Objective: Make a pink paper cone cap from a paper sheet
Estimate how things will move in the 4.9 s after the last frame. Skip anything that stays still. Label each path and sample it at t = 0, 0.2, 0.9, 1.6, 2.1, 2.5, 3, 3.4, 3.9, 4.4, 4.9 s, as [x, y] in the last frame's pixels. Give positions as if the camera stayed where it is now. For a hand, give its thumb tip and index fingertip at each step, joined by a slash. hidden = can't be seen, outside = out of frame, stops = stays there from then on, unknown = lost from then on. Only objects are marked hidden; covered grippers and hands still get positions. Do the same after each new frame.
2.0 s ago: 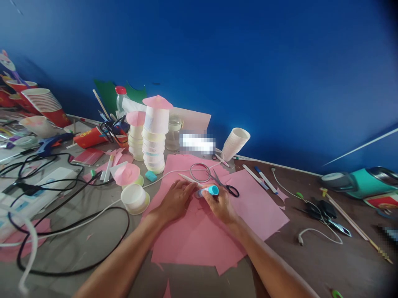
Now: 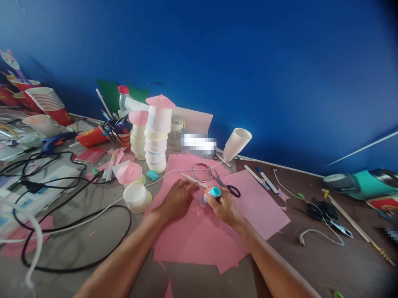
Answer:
white glue stick with turquoise base: [211, 195] [215, 200] [214, 195] [213, 191] [212, 189] [224, 188] [223, 184] [218, 185] [212, 188] [206, 189] [206, 187]
left hand: [190, 196]/[200, 188] [189, 196]/[201, 187] [190, 196]/[200, 187] [190, 195]/[200, 186] [191, 195]/[201, 186] [189, 196]/[201, 185] [189, 196]/[199, 186] [193, 192]/[202, 187] [201, 196]/[200, 182] [199, 193]/[200, 186] [198, 190]/[199, 185]
right hand: [206, 194]/[208, 203] [211, 192]/[215, 204] [208, 192]/[213, 203] [207, 190]/[206, 195] [207, 187]/[206, 192] [226, 179]/[219, 188] [227, 184]/[230, 196] [223, 184]/[225, 195] [217, 190]/[214, 197] [220, 185]/[208, 185] [216, 187]/[210, 184]

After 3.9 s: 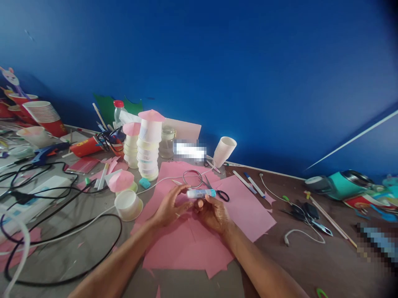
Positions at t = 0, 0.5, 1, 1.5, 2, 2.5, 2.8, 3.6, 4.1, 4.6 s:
white glue stick with turquoise base: [201, 194] [196, 194] [196, 192] [194, 193] [194, 194] [210, 187] [209, 191] [199, 201] [200, 203] [203, 199]
left hand: [191, 202]/[191, 188] [189, 199]/[190, 192] [188, 195]/[189, 191] [187, 193]/[186, 194] [187, 190]/[182, 200] [189, 196]/[189, 186] [197, 223]/[195, 194] [190, 217]/[194, 194] [181, 206]/[191, 192] [181, 206]/[191, 193]
right hand: [205, 195]/[203, 202] [208, 190]/[197, 190] [204, 192]/[199, 190] [204, 198]/[200, 189] [203, 200]/[201, 186] [210, 189]/[206, 186] [208, 190]/[204, 196] [194, 204]/[192, 199] [197, 206]/[193, 203] [202, 200]/[199, 200]

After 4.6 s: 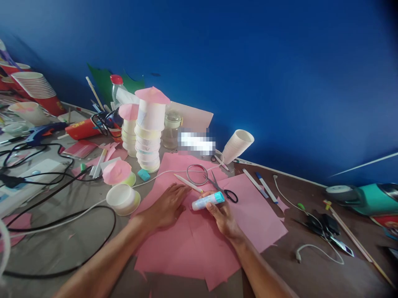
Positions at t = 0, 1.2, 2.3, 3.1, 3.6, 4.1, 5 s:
white glue stick with turquoise base: [208, 201] [205, 202] [204, 205] [208, 201] [208, 207] [203, 212] [210, 203]
left hand: [182, 204]/[194, 191] [182, 205]/[194, 189] [182, 202]/[197, 204] [181, 202]/[195, 206] [178, 203]/[193, 207] stops
right hand: [207, 202]/[203, 201] [199, 204]/[198, 205] [198, 207]/[197, 205] [207, 201]/[203, 200] [206, 205]/[202, 206] [198, 211]/[198, 213] [207, 203]/[204, 202]

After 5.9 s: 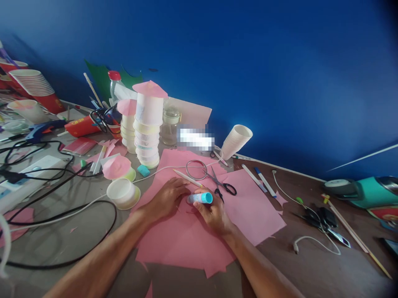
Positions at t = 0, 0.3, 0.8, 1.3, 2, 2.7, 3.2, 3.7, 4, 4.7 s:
white glue stick with turquoise base: [200, 199] [201, 202] [210, 193] [199, 205] [203, 197] [206, 195] [216, 190] [210, 196] [206, 196] [209, 193]
left hand: [183, 193]/[193, 195] [181, 193]/[192, 197] [182, 194]/[192, 196] [179, 193]/[191, 197] [180, 194]/[192, 196] [190, 197]/[191, 197] [187, 196]/[190, 197] [187, 196]/[191, 197] [188, 196]/[191, 197] [179, 192]/[191, 195]
right hand: [196, 200]/[195, 196] [195, 205]/[194, 200] [208, 195]/[204, 190] [194, 208]/[191, 203] [199, 199]/[197, 195] [202, 198]/[200, 194] [211, 191]/[208, 191] [206, 195]/[204, 201] [203, 197]/[202, 195] unknown

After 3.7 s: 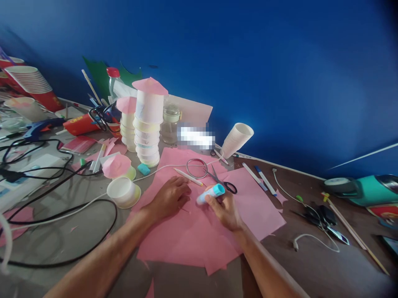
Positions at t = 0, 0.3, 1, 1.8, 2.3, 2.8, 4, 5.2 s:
left hand: [187, 195]/[191, 195] [188, 195]/[192, 196] [180, 191]/[192, 193] [187, 196]/[191, 194] [188, 199]/[192, 195] [189, 202]/[191, 194] [188, 205]/[192, 194] [190, 206]/[195, 195]

